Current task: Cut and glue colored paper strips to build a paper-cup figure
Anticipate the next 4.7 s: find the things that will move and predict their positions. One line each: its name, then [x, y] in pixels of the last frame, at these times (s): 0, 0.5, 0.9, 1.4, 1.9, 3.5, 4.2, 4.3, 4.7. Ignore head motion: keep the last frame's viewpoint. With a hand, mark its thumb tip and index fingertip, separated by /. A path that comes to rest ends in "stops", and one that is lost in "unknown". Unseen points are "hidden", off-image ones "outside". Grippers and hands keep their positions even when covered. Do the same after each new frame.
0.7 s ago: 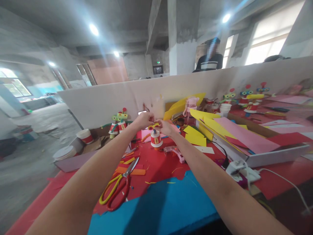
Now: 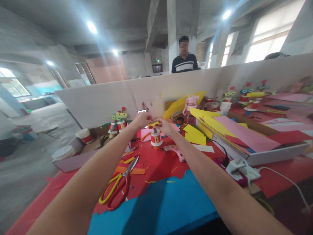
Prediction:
left hand: [152, 122]/[153, 123] [152, 122]/[153, 123] [152, 122]/[153, 123] [152, 122]/[153, 123] [152, 123]/[153, 124] [150, 129]/[146, 121] [153, 121]/[155, 121] [152, 121]/[154, 121] [150, 122]/[152, 121]

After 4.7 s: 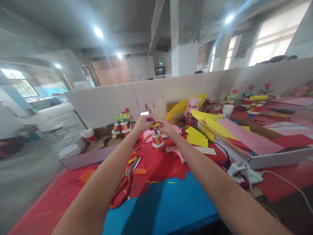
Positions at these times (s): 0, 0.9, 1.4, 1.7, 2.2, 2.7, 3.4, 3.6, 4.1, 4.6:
pink hot glue gun: [176, 151] [176, 151] [176, 151] [176, 151] [176, 151] [176, 151] [176, 152] [177, 152] [176, 145] [179, 145]
left hand: [153, 123]/[155, 122] [153, 124]/[157, 123] [153, 122]/[157, 118] [150, 133]/[156, 132] [159, 166]/[163, 166] [163, 173]/[167, 176] [162, 171]/[166, 174] stops
right hand: [154, 128]/[154, 124] [155, 128]/[155, 124] [157, 128]/[159, 122] [173, 126]/[172, 128] [161, 149]/[164, 157] [182, 139]/[178, 145] [181, 157]/[183, 159] [181, 157]/[181, 154] [180, 150]/[181, 145] [164, 148]/[164, 156]

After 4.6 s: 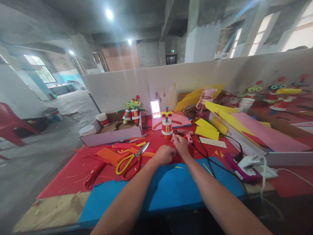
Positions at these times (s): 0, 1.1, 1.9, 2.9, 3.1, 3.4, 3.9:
orange paper strip: [146, 154] [148, 149] [144, 140] [167, 150] [167, 151] [166, 151] [163, 142]
left hand: [169, 155]/[174, 158] [149, 150]/[149, 150] [141, 129]/[139, 128] [166, 138]/[162, 139] [166, 137]/[161, 141] [165, 136]/[161, 140] [162, 134]/[158, 140]
right hand: [173, 134]/[172, 142] [168, 138]/[168, 145] [166, 138]/[167, 145] [164, 142]/[167, 144] [163, 144]/[166, 146] [163, 146]/[166, 148] [163, 143]/[167, 146]

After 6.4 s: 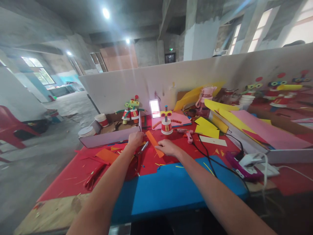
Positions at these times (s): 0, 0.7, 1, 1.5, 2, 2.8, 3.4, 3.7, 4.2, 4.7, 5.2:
orange paper strip: [155, 144] [167, 135] [173, 132] [168, 134] [167, 133] [166, 133] [163, 135] stops
left hand: [143, 138]/[144, 139] [166, 142]/[171, 144] [171, 141]/[172, 142] [169, 139]/[166, 141] stops
right hand: [154, 147]/[163, 150] [168, 132]/[168, 138] [171, 136]/[172, 141] [169, 137]/[168, 144] [167, 140]/[167, 143] [167, 139]/[164, 139] [168, 141]/[165, 133] [166, 140]/[166, 141] [168, 137]/[167, 139] stops

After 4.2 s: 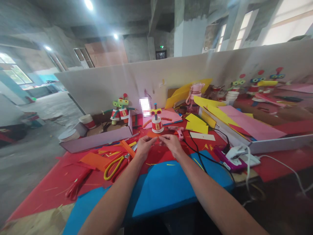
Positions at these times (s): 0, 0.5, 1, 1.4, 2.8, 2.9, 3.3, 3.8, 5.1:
left hand: [158, 137]/[154, 143] [157, 137]/[155, 141] [157, 137]/[154, 141] [158, 138]/[155, 142] [157, 137]/[155, 141] [157, 138]/[156, 142] [157, 138]/[155, 141] [158, 137]/[155, 139] [141, 129]/[141, 131]

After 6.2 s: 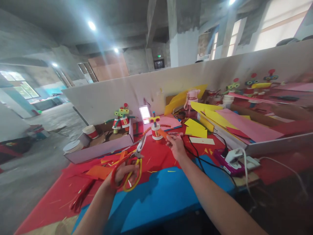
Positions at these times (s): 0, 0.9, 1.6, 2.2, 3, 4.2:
scissors with red and yellow handles: [134, 161] [152, 151] stops
left hand: [140, 165]/[143, 158] [149, 158]/[153, 149] [149, 158]/[153, 150] [150, 158]/[153, 150] [150, 158]/[153, 150] [147, 156]/[151, 148]

